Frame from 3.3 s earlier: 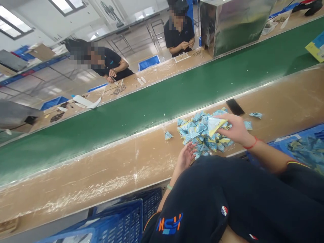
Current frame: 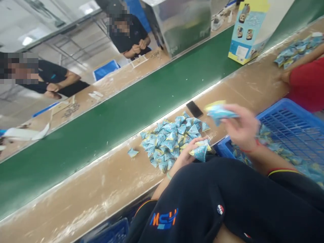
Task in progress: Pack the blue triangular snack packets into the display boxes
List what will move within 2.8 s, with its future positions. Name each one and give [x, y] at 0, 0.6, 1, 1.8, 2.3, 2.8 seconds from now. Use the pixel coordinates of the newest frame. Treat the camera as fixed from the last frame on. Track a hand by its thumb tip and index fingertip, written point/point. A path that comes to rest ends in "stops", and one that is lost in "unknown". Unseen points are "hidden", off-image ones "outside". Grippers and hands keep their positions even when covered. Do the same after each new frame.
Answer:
blue triangular snack packet: [219, 113] [184, 123] hidden hidden hidden hidden
bunch of blue snack packets: [200, 151] [186, 157] stops
blue triangular snack packet: hidden hidden [193, 135] [186, 122] hidden hidden
blue triangular snack packet: hidden hidden hidden hidden [185, 144] [192, 118]
left hand: [199, 147]/[204, 142] [182, 149]/[188, 144] [181, 149]/[187, 143] [179, 148]/[184, 142] [182, 148]/[185, 139] [178, 155]/[185, 151]
right hand: [221, 121]/[221, 108] [191, 121]/[186, 118] [191, 127]/[191, 129] [189, 118]/[188, 118] [187, 144]/[187, 144] [194, 114]/[195, 119]

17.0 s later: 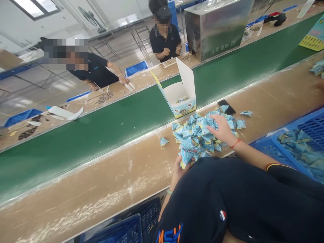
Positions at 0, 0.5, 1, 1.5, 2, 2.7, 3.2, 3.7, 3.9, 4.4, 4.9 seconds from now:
bunch of blue snack packets: hidden hidden hidden [182, 149] [186, 149] [183, 153] [182, 156] [179, 153] [190, 149] [225, 122] [229, 122]
blue triangular snack packet: hidden [216, 117] [221, 111] [213, 120] hidden hidden hidden hidden hidden hidden hidden
blue triangular snack packet: hidden hidden hidden hidden [195, 150] [207, 134] [205, 140] [204, 125] hidden hidden hidden
right hand: [204, 129]/[205, 119] [215, 123]/[214, 115] [227, 113]/[228, 105] [211, 122]/[210, 116] [194, 156]/[190, 146] [208, 137]/[206, 126] [204, 143]/[201, 134] [199, 134]/[199, 118] [193, 156]/[187, 146] [221, 129]/[220, 115] [223, 130]/[221, 120]

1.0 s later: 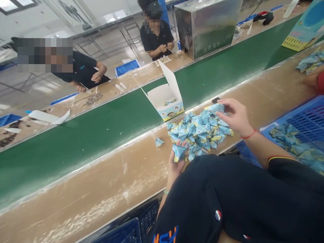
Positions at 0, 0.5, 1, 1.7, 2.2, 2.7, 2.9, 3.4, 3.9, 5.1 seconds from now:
bunch of blue snack packets: hidden [178, 150] [182, 149] [180, 153] [178, 156] [175, 153] [186, 149] [219, 121] [223, 120] hidden
blue triangular snack packet: [215, 109] [208, 118] hidden hidden hidden hidden hidden hidden hidden hidden
blue triangular snack packet: hidden hidden [191, 150] [201, 133] [200, 139] [199, 125] hidden hidden hidden hidden
right hand: [221, 112]/[222, 104] [206, 121]/[205, 115] [190, 156]/[186, 146] [203, 136]/[201, 125] [199, 143]/[196, 133] [194, 133]/[194, 118] [189, 155]/[183, 146] [215, 127]/[214, 114] [218, 129]/[215, 118] [284, 152]/[286, 151]

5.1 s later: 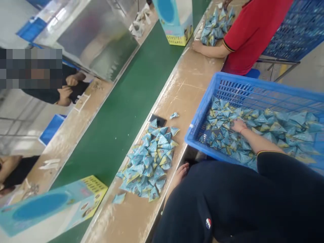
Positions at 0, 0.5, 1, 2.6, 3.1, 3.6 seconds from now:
blue triangular snack packet: hidden hidden hidden [127, 184] [93, 191] [101, 189]
right hand: [229, 125]/[230, 123] [207, 124]/[206, 113] [203, 131]/[203, 127] [122, 189]/[127, 182] [102, 182]/[80, 186] [104, 187]/[98, 186]

